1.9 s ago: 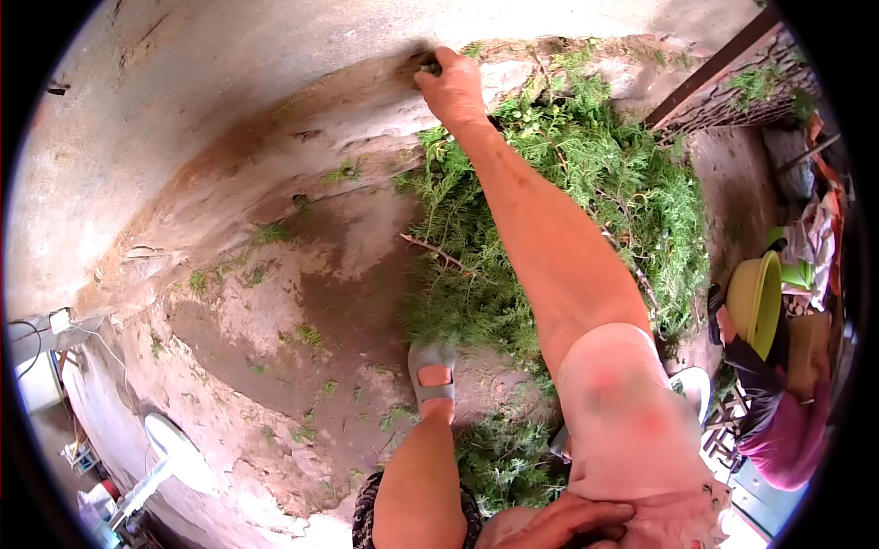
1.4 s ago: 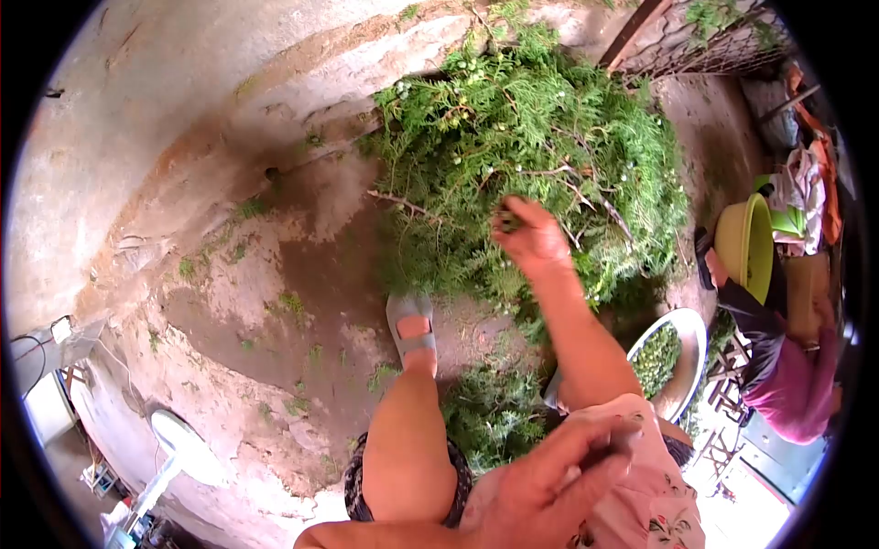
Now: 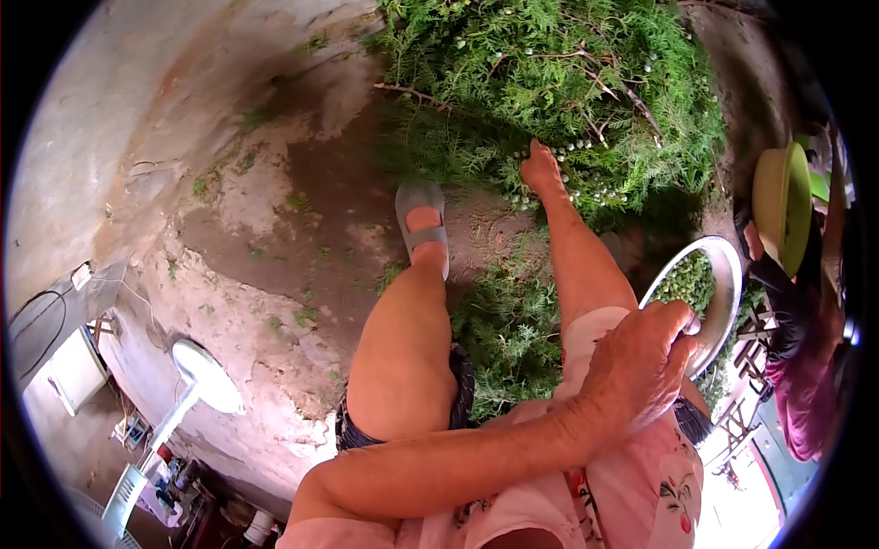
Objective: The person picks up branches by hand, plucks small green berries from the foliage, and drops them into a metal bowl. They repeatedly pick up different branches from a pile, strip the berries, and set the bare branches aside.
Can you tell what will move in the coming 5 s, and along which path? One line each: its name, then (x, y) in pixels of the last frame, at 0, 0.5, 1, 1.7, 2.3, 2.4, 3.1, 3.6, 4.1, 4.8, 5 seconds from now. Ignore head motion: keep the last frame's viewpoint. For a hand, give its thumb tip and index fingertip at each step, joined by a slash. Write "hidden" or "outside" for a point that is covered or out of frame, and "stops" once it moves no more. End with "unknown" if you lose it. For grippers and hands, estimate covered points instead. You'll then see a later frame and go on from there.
forked cypress branch with berries: (501, 158) (494, 173) (549, 169) (674, 258) (683, 184) (663, 147) (676, 77) (690, 109) (693, 120) (695, 120) (699, 127)
left hand: (687, 339)/(683, 325) (690, 343)/(687, 339) (709, 304)/(712, 292) (661, 325)/(623, 265) (689, 249)/(670, 241) (685, 204)/(675, 202) (698, 192)/(688, 191) (716, 218)/(698, 226) (725, 231)/(700, 241) (729, 246)/(721, 233) (732, 265)/(730, 250)
right hand: (525, 161)/(535, 138) (546, 173)/(555, 157) (638, 196)/(643, 182) (791, 259)/(804, 245) (813, 286)/(811, 273) (798, 288)/(792, 277) (787, 304)/(776, 290) (814, 318)/(812, 305) (816, 333)/(821, 304) (792, 291)/(803, 266) (808, 297)/(820, 282)

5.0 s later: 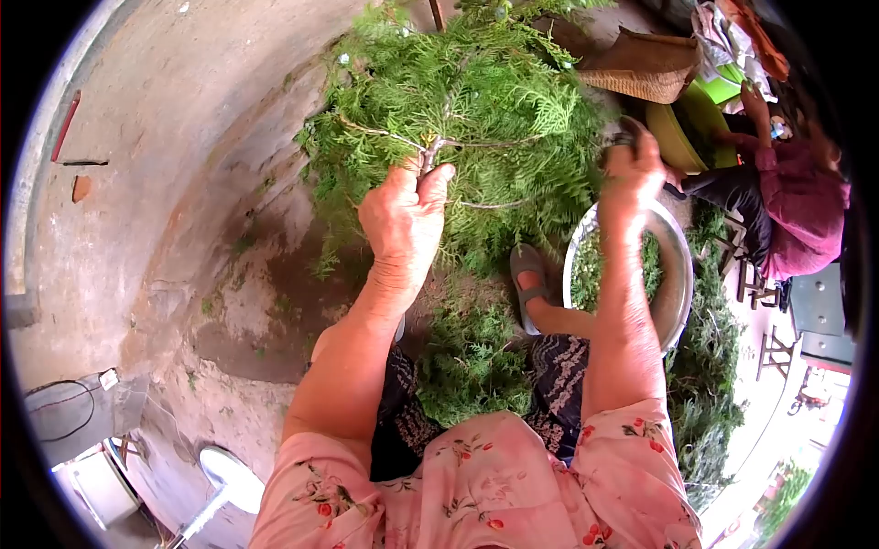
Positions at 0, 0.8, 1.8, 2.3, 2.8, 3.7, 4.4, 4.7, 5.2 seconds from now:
forked cypress branch with berries: (453, 124) (457, 140) (479, 173) (487, 153) (479, 149) (462, 207) (476, 225) (487, 214) (490, 219)
left hand: (441, 170)/(428, 165) (484, 210)/(477, 201) (344, 133)/(339, 120) (360, 136)/(386, 154) (374, 141)/(390, 135) (465, 173)/(459, 165) (498, 193)/(496, 190) (455, 158)/(467, 171) (441, 156)/(460, 176)
right hand: (614, 142)/(619, 122) (527, 149)/(516, 154) (520, 164)/(517, 172) (540, 150)/(539, 159) (531, 158)/(526, 166) (537, 132)/(521, 131) (519, 138)/(514, 153) (582, 132)/(563, 142) (541, 158)/(529, 176)

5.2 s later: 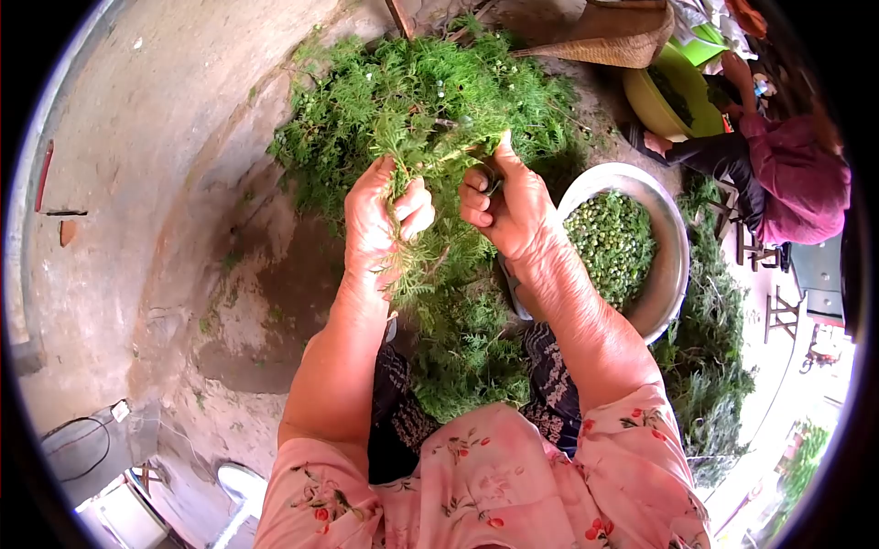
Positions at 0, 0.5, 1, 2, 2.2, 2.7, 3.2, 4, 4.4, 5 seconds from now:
forked cypress branch with berries: (446, 213) (457, 211) (460, 201) (449, 197) (450, 212) (450, 215) (443, 231) (450, 206) (437, 235) (446, 233)
small green cypress sprig: hidden hidden hidden hidden hidden hidden hidden (388, 191) (380, 187) (336, 212)
left hand: (387, 154)/(410, 172) (446, 177)/(451, 171) (454, 197)/(450, 187) (448, 205)/(439, 182) (457, 216)/(449, 197) (458, 209)/(448, 190) (440, 198)/(437, 198) (412, 178)/(414, 181) (344, 165)/(360, 186) (325, 164)/(345, 170)
right hand: (499, 140)/(488, 161) (504, 116)/(481, 125) (554, 97)/(541, 111) (557, 96)/(548, 99) (484, 133)/(479, 119) (504, 125)/(490, 125) (442, 216)/(440, 185) (545, 138)/(540, 138) (658, 204)/(660, 207) (484, 225)/(483, 237)

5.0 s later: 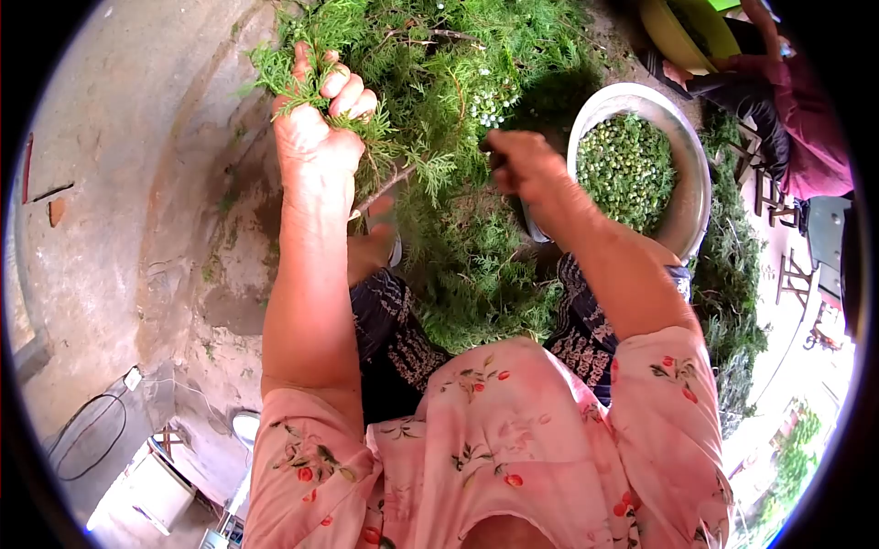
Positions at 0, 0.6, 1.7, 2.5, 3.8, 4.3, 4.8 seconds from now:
forked cypress branch with berries: (453, 137) (451, 124) (502, 288) (476, 321) (451, 306) (474, 325) (501, 342)
small green cypress sprig: (309, 85) (243, 148) (382, 402) stops
left hand: (303, 53)/(327, 58) (232, 113)/(260, 110) (406, 316)/(383, 299) (447, 297)/(456, 291) (498, 295)/(475, 290) (471, 287)/(460, 283) (429, 299)/(427, 330)
right hand: (496, 127)/(496, 141) (448, 155)/(443, 153) (484, 337)/(505, 329) (567, 273)/(533, 277) (491, 385)/(499, 404) (629, 328)/(613, 322) (719, 236)/(732, 213)

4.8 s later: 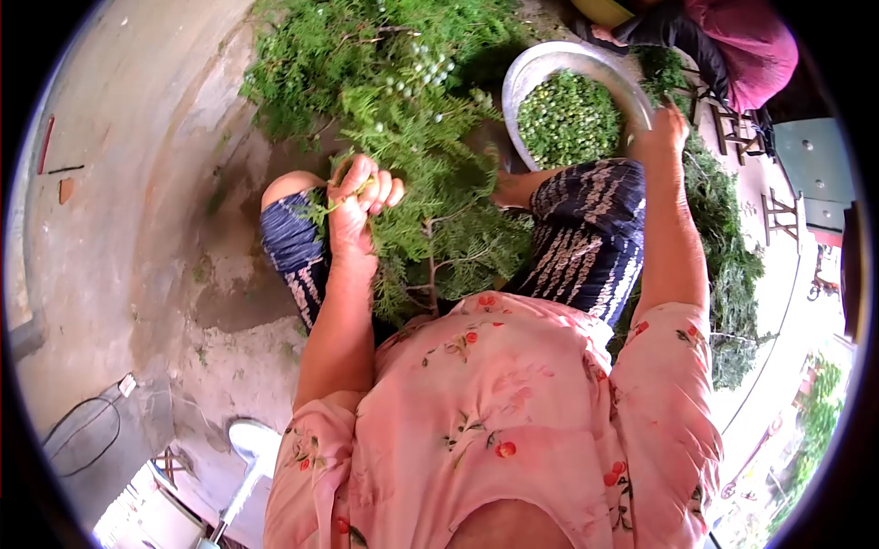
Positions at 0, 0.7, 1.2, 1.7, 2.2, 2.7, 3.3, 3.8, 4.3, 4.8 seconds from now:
forked cypress branch with berries: (429, 192) (437, 190) (430, 181) (430, 181) (427, 186) (427, 187) (430, 183) (447, 172) (435, 155) (496, 73)
left hand: (360, 156)/(362, 188) (373, 166)/(387, 181) (408, 172)/(412, 186) (414, 161)/(416, 141) (410, 163)/(418, 154) (413, 168)/(418, 166) (402, 161)/(411, 155) (388, 153)/(400, 148) (340, 134)/(355, 126) (292, 79)/(280, 67)
right hand: (652, 126)/(658, 105) (436, 143)/(435, 126) (415, 160)/(419, 140) (443, 153)/(442, 148) (426, 155)/(431, 139) (427, 156)/(433, 133) (485, 130)/(480, 123) (497, 135)/(499, 130) (429, 189)/(438, 175) (463, 106)/(513, 119)

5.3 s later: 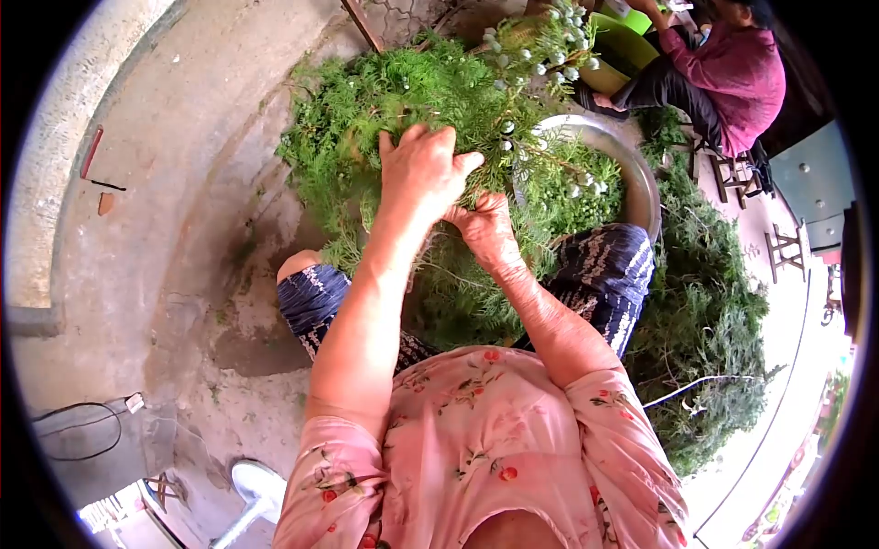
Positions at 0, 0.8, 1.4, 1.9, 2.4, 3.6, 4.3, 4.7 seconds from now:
forked cypress branch with berries: (488, 158) (459, 219) (458, 233) (459, 223) (442, 210) (391, 221) (415, 203) (392, 185)
cluster of green berries: hidden (535, 148) (521, 101) (521, 171) (530, 197) (447, 255) (476, 315) (589, 187)
left hand: (475, 158)/(445, 145) (460, 184)/(461, 179) (454, 202)/(445, 212) (437, 198)/(429, 212) (429, 178)/(413, 187) (425, 157)/(403, 167) (426, 139)/(416, 155) (340, 103)/(326, 135)
right hand: (439, 210)/(468, 217) (497, 197)/(514, 162) (468, 199)/(473, 176) (566, 160)/(563, 156) (562, 165)/(531, 176) (436, 209)/(421, 229) (476, 254)/(475, 279) (607, 173)/(588, 175)

